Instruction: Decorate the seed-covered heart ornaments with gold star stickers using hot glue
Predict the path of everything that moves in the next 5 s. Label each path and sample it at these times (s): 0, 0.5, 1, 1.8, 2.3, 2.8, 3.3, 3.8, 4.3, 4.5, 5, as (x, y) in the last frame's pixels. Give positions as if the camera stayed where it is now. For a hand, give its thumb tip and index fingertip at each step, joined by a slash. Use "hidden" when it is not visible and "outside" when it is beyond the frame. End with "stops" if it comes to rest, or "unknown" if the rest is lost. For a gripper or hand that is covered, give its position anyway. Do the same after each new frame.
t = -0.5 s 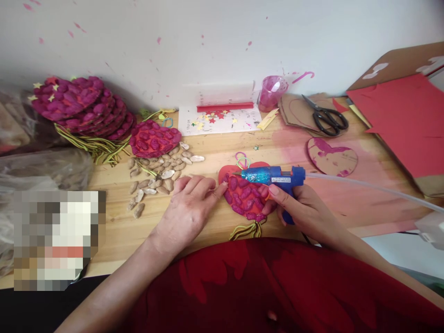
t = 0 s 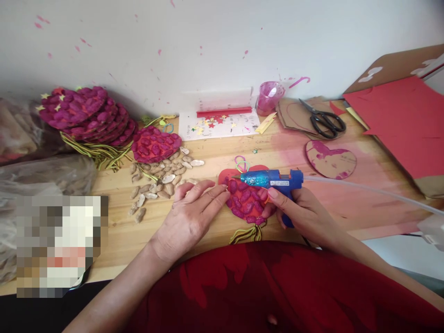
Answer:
blue hot glue gun: (275, 180) (274, 181) (309, 164) (299, 166) (297, 166) (297, 166) (294, 191) (284, 198) stops
gold star sticker: hidden hidden hidden hidden hidden hidden (232, 176) (231, 183) (232, 186) (233, 189) (233, 191)
left hand: (213, 206)/(230, 194) (214, 207)/(229, 198) (215, 205)/(233, 195) (190, 127)/(192, 131) (189, 126)/(190, 131) (197, 126)/(193, 131) (229, 179)/(227, 180) (228, 187)/(228, 187) (228, 188)/(228, 189) (228, 191)/(229, 192) (227, 193)/(230, 196)
right hand: (266, 190)/(267, 213) (266, 190)/(268, 215) (297, 171)/(283, 188) (289, 172)/(282, 195) (287, 173)/(278, 191) (287, 172)/(280, 193) (288, 202)/(287, 214) (274, 208)/(267, 202) (273, 210)/(268, 204) (272, 211)/(265, 201) (273, 213)/(265, 201)

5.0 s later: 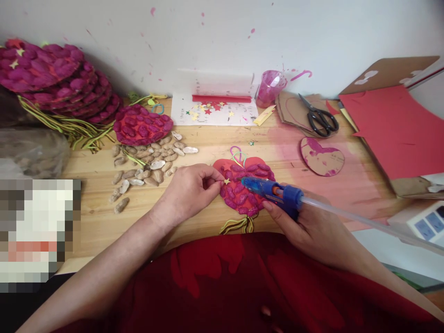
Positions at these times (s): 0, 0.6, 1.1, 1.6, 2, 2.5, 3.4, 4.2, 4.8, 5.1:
blue hot glue gun: (276, 191) (291, 180) (299, 170) (299, 170) (298, 170) (297, 170) stops
gold star sticker: (227, 181) (228, 178) (236, 177) stops
left hand: (220, 183)/(224, 186) (222, 180)/(224, 182) (231, 183)/(233, 180) (233, 183)/(234, 179) (232, 182)/(235, 178) (223, 188)/(237, 178) (221, 188)/(242, 176) (222, 193)/(245, 179) (220, 186)/(242, 169) (221, 186)/(243, 171)
right hand: (266, 204)/(259, 193) (278, 192)/(281, 215) (288, 174)/(279, 188) (291, 175)/(281, 192) (290, 175)/(282, 196) (289, 176)/(280, 194) (289, 176)/(282, 197) (287, 176)/(281, 197) (286, 176)/(278, 194) (287, 176)/(279, 199)

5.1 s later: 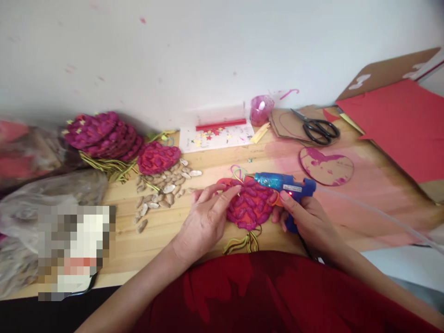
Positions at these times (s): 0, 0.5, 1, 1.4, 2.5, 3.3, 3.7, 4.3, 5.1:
blue hot glue gun: (287, 185) (290, 185) (292, 184) (292, 184) (291, 184) (272, 215) (262, 215) (260, 215) (258, 216)
gold star sticker: hidden hidden hidden hidden (197, 139) (214, 189) (216, 192) stops
left hand: (222, 204)/(239, 188) (187, 156)/(188, 156) (190, 142)/(190, 144) (193, 140)/(193, 146) (198, 140)/(193, 145) (216, 191)/(213, 193) (216, 195)/(213, 196) (216, 196)/(215, 198) (215, 197)/(216, 198)
right hand: (279, 191)/(278, 214) (280, 190)/(277, 214) (280, 190)/(276, 213) (279, 191)/(276, 213) (279, 190)/(278, 213) (263, 229)/(253, 225) (253, 227)/(244, 220) (253, 226)/(248, 223) (251, 226)/(248, 224)

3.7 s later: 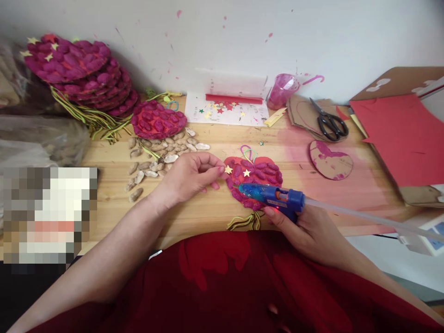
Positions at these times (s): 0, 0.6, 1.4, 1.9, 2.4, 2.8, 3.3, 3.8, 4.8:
blue hot glue gun: (276, 197) (275, 197) (271, 197) (304, 173) (304, 175) stops
gold star sticker: (228, 169) (229, 171) (229, 173) (228, 179) (232, 184) stops
left hand: (230, 171)/(223, 173) (229, 173)/(225, 175) (227, 174)/(226, 176) (229, 179)/(224, 181) (232, 186)/(227, 188) (229, 186)/(225, 188) (229, 186)/(223, 185) (218, 195)/(233, 186) (214, 191)/(230, 183)
right hand: (266, 208)/(254, 201) (266, 207)/(259, 203) (264, 206)/(257, 205) (294, 179)/(282, 191) (294, 181)/(284, 194) stops

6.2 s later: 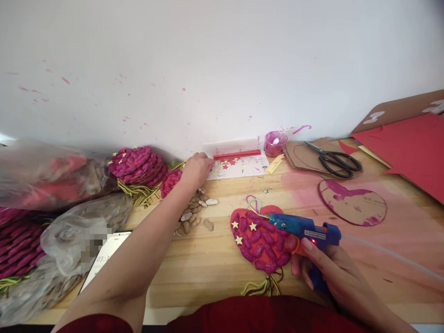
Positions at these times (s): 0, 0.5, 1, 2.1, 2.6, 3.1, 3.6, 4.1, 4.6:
blue hot glue gun: (309, 229) (309, 230) (309, 228) (309, 229) (308, 229) (308, 229) (308, 233) (309, 258) (302, 261)
gold star sticker: hidden hidden hidden hidden hidden (213, 165) (230, 194) (243, 226) (243, 230)
left hand: (210, 164)/(214, 164) (208, 164)/(214, 165) (214, 163)/(214, 167) (212, 165)/(213, 168) (210, 163)/(211, 166) (212, 163)/(211, 165) (230, 195)/(227, 197) (244, 227)/(241, 228) (242, 231)/(241, 231)
right hand: (298, 238)/(294, 268) (298, 238)/(294, 268) (297, 237)/(294, 265) (298, 238)/(291, 256) (299, 238)/(294, 261) (297, 237)/(292, 256) (298, 241)/(298, 270) (299, 269)/(300, 275) (293, 274)/(299, 281)

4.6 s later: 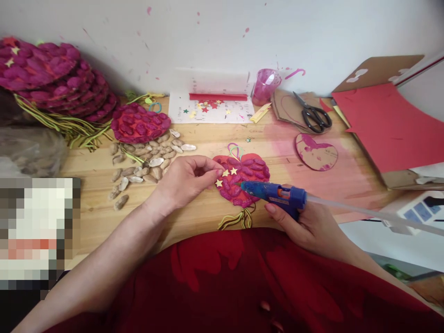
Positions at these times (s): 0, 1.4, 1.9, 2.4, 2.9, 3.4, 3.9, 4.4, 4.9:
blue hot glue gun: (277, 194) (275, 195) (275, 195) (288, 191) (291, 171) stops
gold star sticker: (225, 173) (226, 178) (225, 177) (225, 175) (233, 183) (236, 182) stops
left hand: (225, 172)/(223, 175) (223, 178)/(224, 180) (222, 177)/(223, 179) (223, 175)/(222, 177) (228, 185)/(230, 184) (232, 183)/(232, 184) (230, 182)/(230, 183) (218, 195)/(235, 186) (219, 196)/(238, 186)
right hand: (269, 204)/(271, 209) (267, 206)/(270, 210) (268, 206)/(271, 211) (274, 201)/(275, 214) (281, 177)/(273, 194) stops

